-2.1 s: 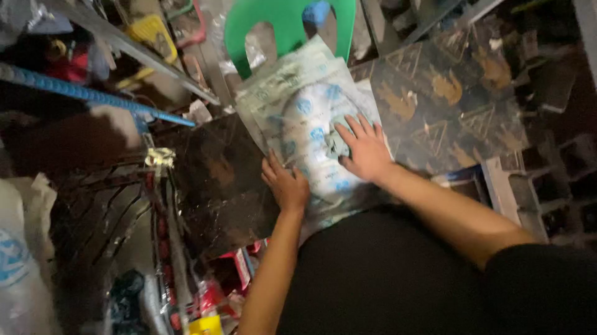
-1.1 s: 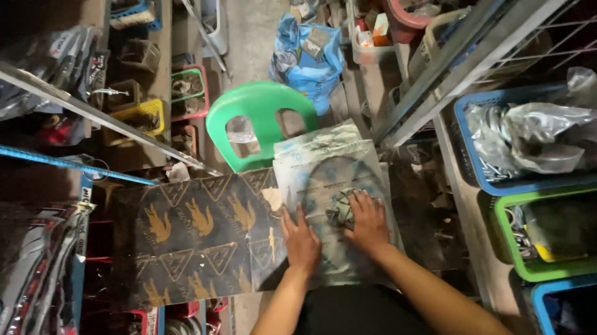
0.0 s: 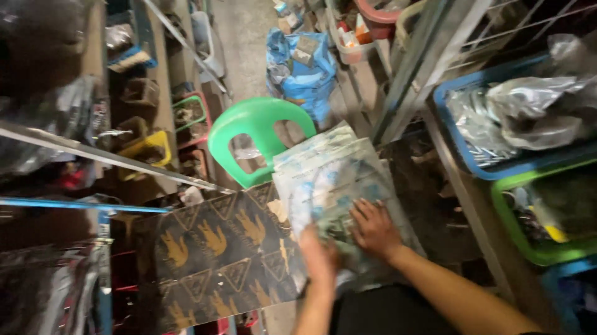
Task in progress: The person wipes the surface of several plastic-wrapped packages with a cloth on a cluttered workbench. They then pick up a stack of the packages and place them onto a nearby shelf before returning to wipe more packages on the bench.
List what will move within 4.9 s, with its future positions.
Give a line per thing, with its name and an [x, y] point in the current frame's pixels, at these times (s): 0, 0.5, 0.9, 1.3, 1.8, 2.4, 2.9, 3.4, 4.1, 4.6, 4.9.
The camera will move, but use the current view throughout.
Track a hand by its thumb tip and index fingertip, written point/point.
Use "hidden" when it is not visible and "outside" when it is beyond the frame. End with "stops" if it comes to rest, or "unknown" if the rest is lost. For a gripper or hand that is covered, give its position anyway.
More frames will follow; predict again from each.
crumpled grey-green cloth: [333, 236] [319, 216] [330, 222] [330, 205] [333, 212] [337, 217] [335, 218] [325, 223] [310, 208] [319, 212] [313, 208]
left hand: [327, 242]/[318, 223] [322, 228]/[306, 201] [336, 241]/[324, 217] [346, 228]/[327, 200] [336, 237]/[332, 209] [337, 242]/[334, 214] [332, 243]/[332, 214] [329, 249]/[326, 223] [318, 232]/[305, 201] [322, 238]/[308, 204] [314, 233]/[301, 202]
right hand: [352, 228]/[351, 208] [355, 216]/[350, 203] [357, 212]/[355, 199] [356, 211]/[354, 199] [356, 196]/[359, 193] [351, 193]/[355, 191] [351, 203]/[352, 193] [350, 221]/[350, 210] [350, 231]/[351, 212] stops

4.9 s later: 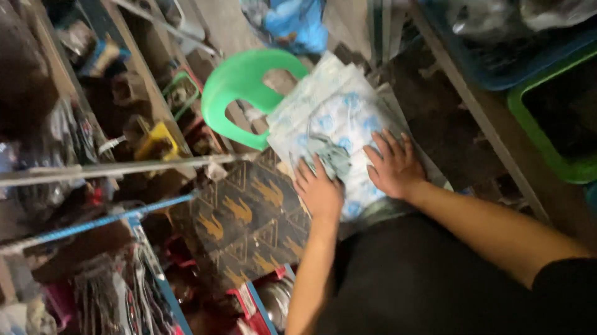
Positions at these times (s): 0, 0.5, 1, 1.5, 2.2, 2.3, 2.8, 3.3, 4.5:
crumpled grey-green cloth: [327, 157] [325, 155] [353, 163] [365, 167] [359, 138] [337, 129] [353, 145] [344, 139] [331, 144]
left hand: [336, 181]/[313, 155] [339, 171]/[325, 153] [365, 190]/[355, 163] [375, 194]/[368, 167] [375, 165]/[368, 142] [352, 154]/[343, 134] [369, 165]/[355, 147] [356, 164]/[346, 142] [347, 172]/[335, 148]
right hand: [371, 165]/[366, 148] [375, 149]/[379, 128] [377, 149]/[379, 127] [378, 149]/[378, 127] [377, 163]/[379, 152] stops

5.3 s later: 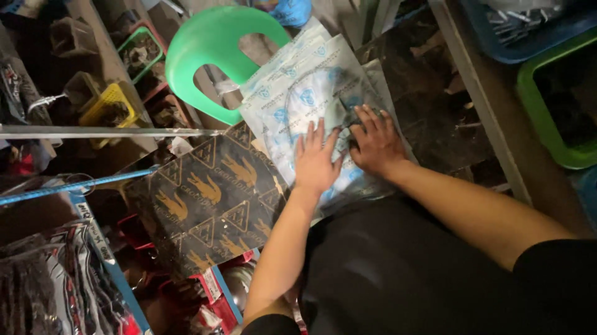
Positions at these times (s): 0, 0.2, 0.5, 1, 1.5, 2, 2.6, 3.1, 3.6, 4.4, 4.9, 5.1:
crumpled grey-green cloth: [331, 128] [302, 112] [306, 119] [326, 84] [338, 137] [273, 90] [286, 75] [325, 188] [293, 86] [284, 85] [289, 116] [283, 94]
left hand: [343, 158]/[338, 129] [323, 140]/[307, 116] [329, 151]/[312, 129] [337, 119]/[327, 88] [344, 169]/[338, 144] [301, 104]/[276, 86] [305, 99]/[285, 73] [337, 209]/[341, 179] [321, 111]/[298, 87] [315, 108]/[293, 92] [314, 131]/[297, 121] [302, 107]/[277, 84]
right hand: [356, 143]/[354, 127] [354, 142]/[353, 127] [361, 128]/[358, 106] [355, 135]/[353, 115] [359, 134]/[350, 115] [357, 133]/[351, 115] [357, 132]/[354, 113] [359, 134]/[353, 116] [357, 134]/[351, 116] [358, 132]/[357, 121] [358, 130]/[355, 113] [358, 132]/[355, 114]

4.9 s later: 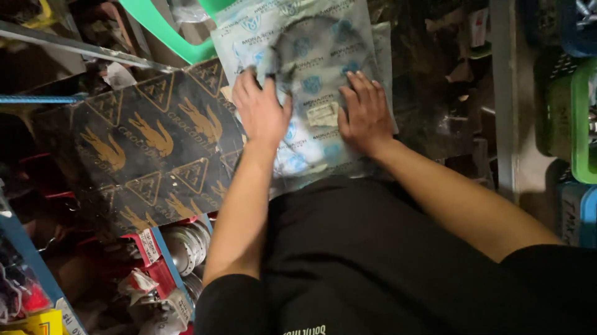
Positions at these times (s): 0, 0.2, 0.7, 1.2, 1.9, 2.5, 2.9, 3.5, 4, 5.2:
crumpled grey-green cloth: [263, 74] [259, 45] [303, 73] [321, 105] [307, 27] [297, 75] [317, 110] [343, 108] [347, 89] [301, 104]
left hand: [290, 98]/[272, 83] [280, 67]/[255, 30] [324, 68]/[307, 81] [342, 120]/[330, 93] [307, 63]/[297, 27] [300, 115]/[284, 75] [328, 132]/[311, 93] [303, 141]/[270, 117] [303, 144]/[270, 116] [298, 161]/[273, 132]
right hand: [341, 107]/[341, 87] [340, 109]/[341, 88] [341, 108]/[344, 89] [342, 113]/[344, 95] [339, 111]/[345, 95] [341, 115]/[342, 98] [326, 160]/[321, 110] [338, 137]/[333, 103] [349, 123]/[344, 89] [314, 125]/[295, 98]

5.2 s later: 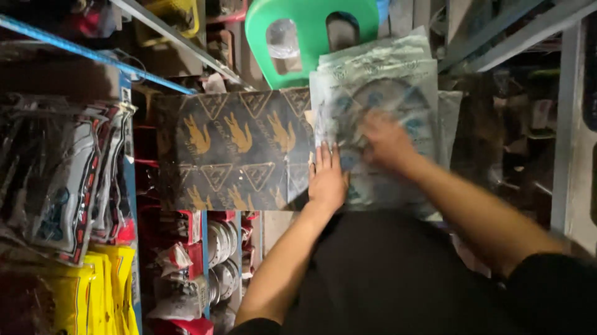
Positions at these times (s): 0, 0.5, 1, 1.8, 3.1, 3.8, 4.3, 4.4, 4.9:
crumpled grey-green cloth: [362, 130] [354, 137] [364, 147] [358, 131] [378, 119] [380, 66] [362, 74] [384, 63] [411, 113]
left hand: [347, 175]/[333, 146] [343, 176]/[330, 147] [345, 176]/[330, 148] [345, 181]/[331, 154] [356, 198]/[331, 152] [356, 191]/[329, 152] stops
right hand: [367, 150]/[360, 125] [353, 162]/[349, 132] [363, 171]/[360, 142] [349, 154]/[346, 121] [369, 151]/[371, 113] [369, 100]/[374, 60] [363, 103]/[355, 71] [379, 89]/[382, 62] [399, 141]/[411, 110]

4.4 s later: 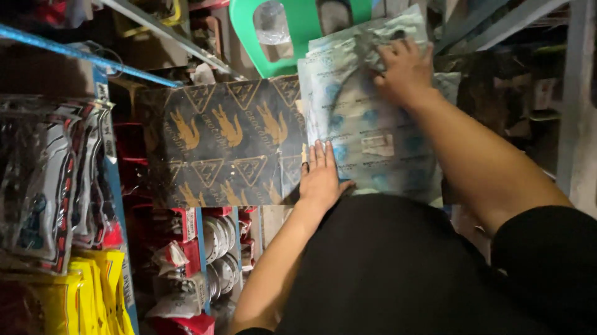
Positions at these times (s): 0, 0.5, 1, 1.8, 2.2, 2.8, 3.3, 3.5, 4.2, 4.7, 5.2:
crumpled grey-green cloth: [383, 47] [412, 101] [405, 171] [343, 62] [339, 131] [374, 65] [368, 131] [400, 66] [372, 120] [382, 109] [382, 121]
left hand: [351, 184]/[324, 143] [352, 183]/[326, 140] [351, 180]/[326, 137] [328, 182]/[319, 143] [327, 180]/[321, 145] [330, 181]/[321, 144] [338, 181]/[326, 140] [338, 183]/[327, 141] [339, 181]/[325, 141] [350, 172]/[335, 140] [342, 172]/[327, 141]
right hand: [379, 76]/[382, 46] [399, 131]/[412, 97] [405, 206]/[395, 171] [337, 91]/[329, 60] [346, 159]/[334, 125] [376, 96]/[371, 60] [371, 165]/[357, 129] [393, 98]/[386, 69] [365, 157]/[356, 125] [372, 145]/[374, 104] [377, 150]/[376, 113]

